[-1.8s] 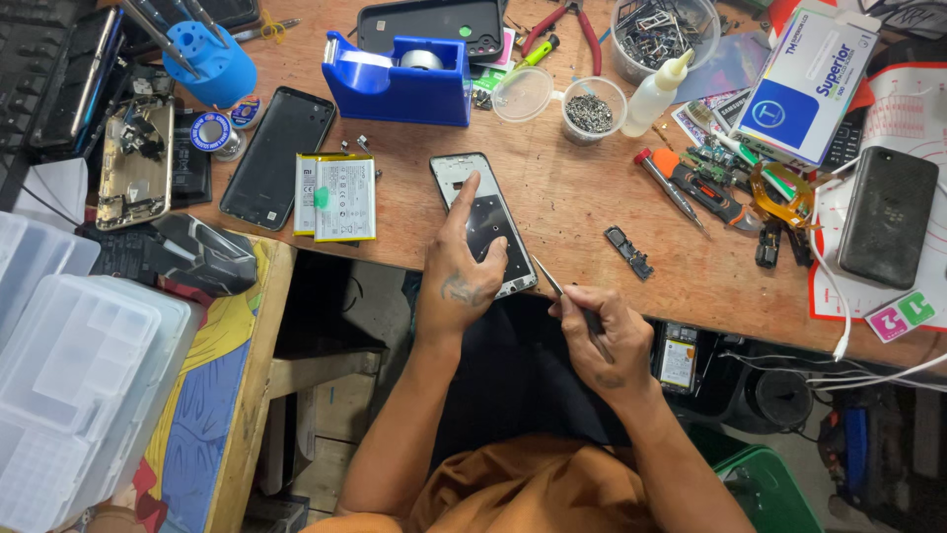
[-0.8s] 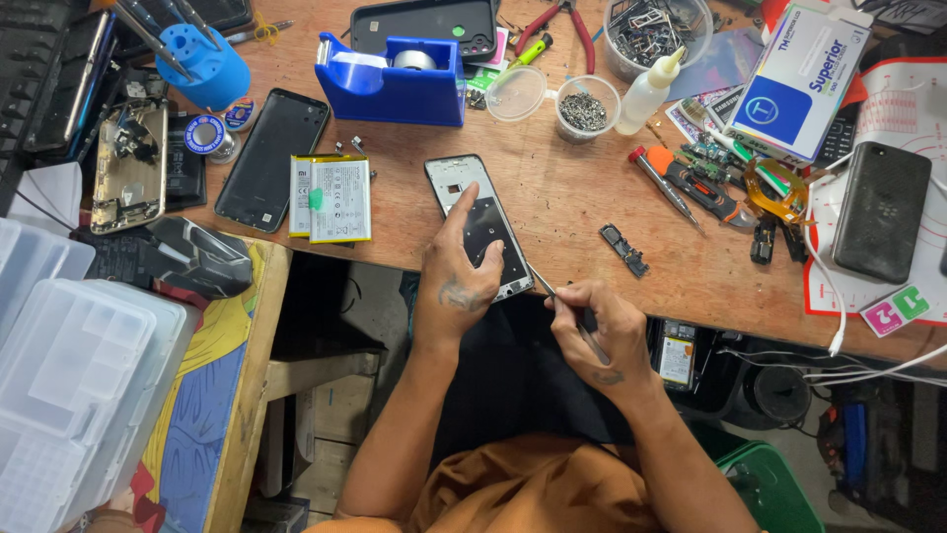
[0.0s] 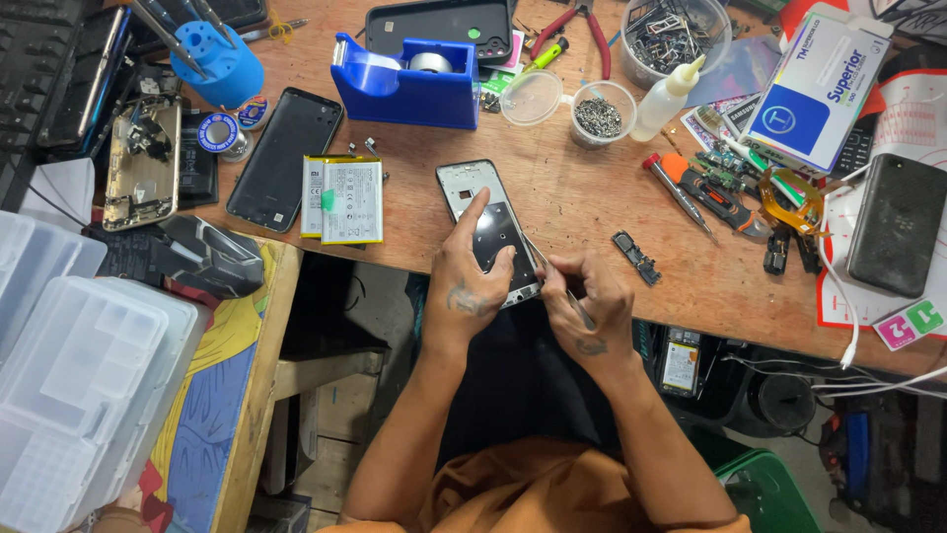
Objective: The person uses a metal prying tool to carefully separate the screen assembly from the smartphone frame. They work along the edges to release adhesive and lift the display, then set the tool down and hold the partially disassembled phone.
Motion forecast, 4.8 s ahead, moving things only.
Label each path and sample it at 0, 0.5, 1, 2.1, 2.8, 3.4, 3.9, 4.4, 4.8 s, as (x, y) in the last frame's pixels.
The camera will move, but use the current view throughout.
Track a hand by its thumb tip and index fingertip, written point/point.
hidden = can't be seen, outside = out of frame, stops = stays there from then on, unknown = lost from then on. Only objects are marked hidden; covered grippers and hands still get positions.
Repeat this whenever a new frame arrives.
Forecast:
thin metal prying tool: (561, 287) (573, 304) (565, 295) (551, 264) (544, 269) (549, 278) stops
left hand: (508, 249)/(482, 186) (510, 249)/(479, 189) (508, 247)/(478, 186) (506, 248)/(475, 189) (497, 208)/(464, 155) (502, 209)/(477, 166) stops
right hand: (552, 264)/(554, 261) (564, 281)/(568, 281) (558, 270)/(559, 271) (543, 245)/(543, 249) (527, 262)/(542, 257) (532, 250)/(541, 257) (533, 239)/(542, 249) (539, 253)/(546, 258) (532, 249)/(542, 254)

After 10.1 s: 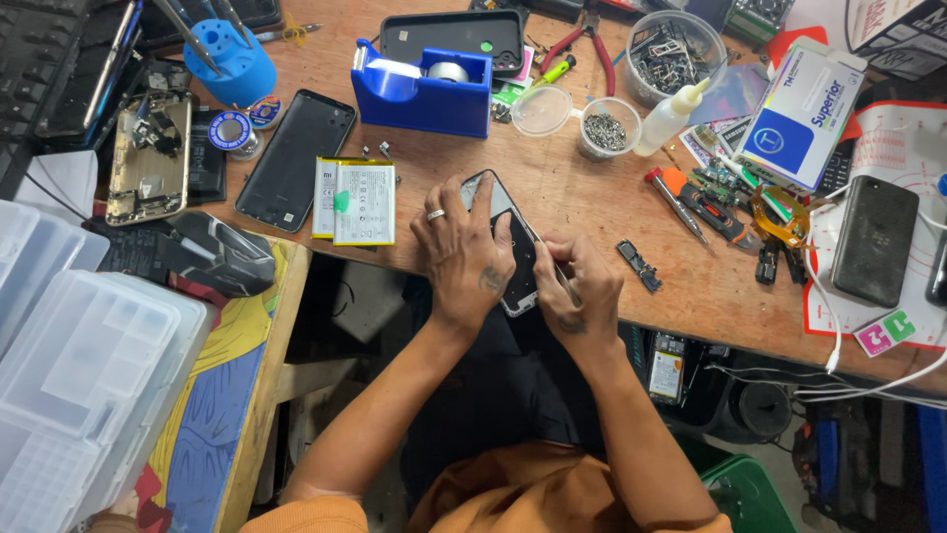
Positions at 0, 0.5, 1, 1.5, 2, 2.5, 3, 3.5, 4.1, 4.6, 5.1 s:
smartphone frame with black and silver panel: (506, 241) (505, 242) (502, 237) (503, 240) (503, 261) (511, 228) (511, 232) (451, 202) (469, 205) (534, 252) (537, 259)
thin metal prying tool: (555, 268) (547, 256) (531, 224) (531, 219) (547, 245) (679, 256) (647, 262) (511, 299) (563, 252) (602, 216) (621, 249)
left hand: (509, 219)/(483, 176) (509, 220)/(483, 175) (509, 220)/(485, 174) (510, 221)/(488, 175) (520, 316)/(472, 272) (486, 276)/(478, 232) (485, 260)/(489, 233) (431, 249)/(415, 220) (442, 240)/(433, 216) (583, 354)/(507, 217) (557, 298)/(534, 253)
right hand: (541, 244)/(552, 248) (532, 233)/(540, 236) (513, 203)/(524, 207) (514, 200)/(522, 202) (531, 226)/(542, 227) (661, 252)/(660, 237) (630, 259)/(625, 244) (499, 318)/(480, 299) (568, 244)/(570, 227) (581, 225)/(577, 208) (639, 263)/(611, 206)

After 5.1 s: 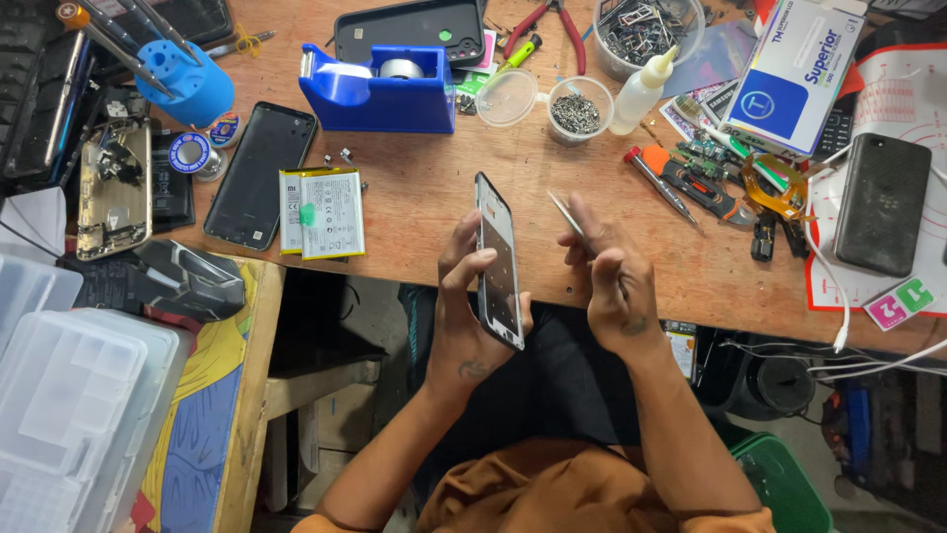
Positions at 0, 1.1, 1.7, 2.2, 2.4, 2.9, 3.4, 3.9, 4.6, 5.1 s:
smartphone frame with black and silver panel: (499, 261) (508, 269) (505, 269) (504, 270) (504, 270) (506, 271) (497, 274) (472, 277) (453, 243) (444, 234)
thin metal prying tool: (586, 243) (569, 319) (551, 307) (548, 307) (546, 305) (544, 279) (540, 262) (541, 272) (555, 290) (557, 285)
left hand: (526, 298)/(490, 256) (544, 309)/(522, 274) (551, 315)/(515, 277) (550, 318)/(514, 280) (550, 319)/(514, 279) (546, 315)/(515, 277) (537, 313)/(503, 280) (511, 310)/(465, 269) (484, 248)/(452, 197) (468, 245)/(444, 193)
right hand: (602, 257)/(575, 197) (545, 301)/(548, 290) (532, 289)/(539, 280) (530, 297)/(533, 281) (533, 298)/(533, 278) (524, 262)/(530, 250) (522, 247)/(528, 238) (525, 255)/(530, 249) (537, 275)/(542, 264) (537, 268)/(540, 259)

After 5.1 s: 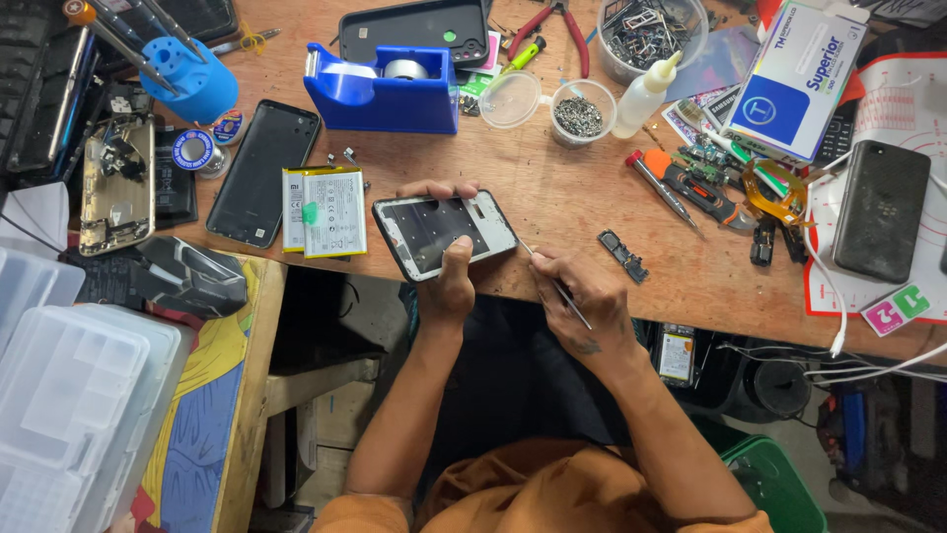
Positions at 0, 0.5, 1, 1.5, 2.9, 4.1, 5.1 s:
smartphone frame with black and silver panel: (444, 234) (441, 223) (466, 256) (480, 276) (450, 211) stops
left hand: (467, 245)/(444, 192) (474, 241)/(454, 180) (502, 254)/(482, 194) (509, 261)/(492, 205) (494, 234)/(488, 191) (484, 232)/(476, 177) (488, 233)/(486, 187)

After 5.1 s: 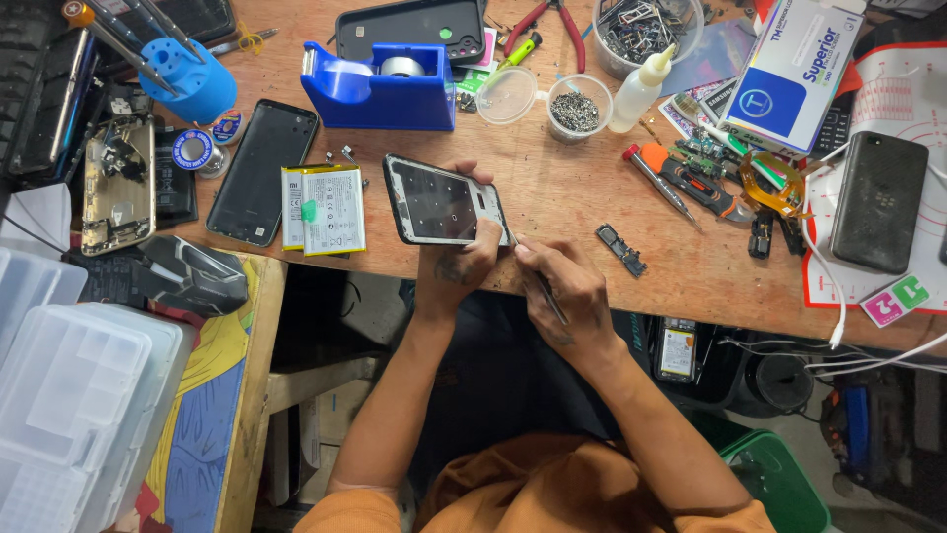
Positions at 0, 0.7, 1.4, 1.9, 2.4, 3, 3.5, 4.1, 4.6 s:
smartphone frame with black and silver panel: (447, 203) (443, 203) (442, 208) (442, 208) (438, 207) (444, 196) (451, 189) (459, 183) (465, 185)
thin metal prying tool: (539, 280) (530, 258) (526, 249) (539, 281) (525, 240) (543, 277) (554, 284) (525, 278) (538, 303)
left hand: (486, 229)/(483, 183) (483, 227)/(474, 178) (489, 224)/(482, 207) (496, 232)/(491, 209) (479, 228)/(468, 178) (468, 212)/(483, 209) (462, 198)/(489, 196) (468, 192)/(492, 188) (481, 194)/(490, 177)
right hand: (521, 262)/(521, 249) (512, 242)/(513, 230) (512, 235)/(512, 226) (518, 264)/(519, 253) (508, 224)/(508, 218) (525, 257)/(524, 247) (527, 267)/(536, 262) (515, 280)/(517, 272) (520, 280)/(520, 268)

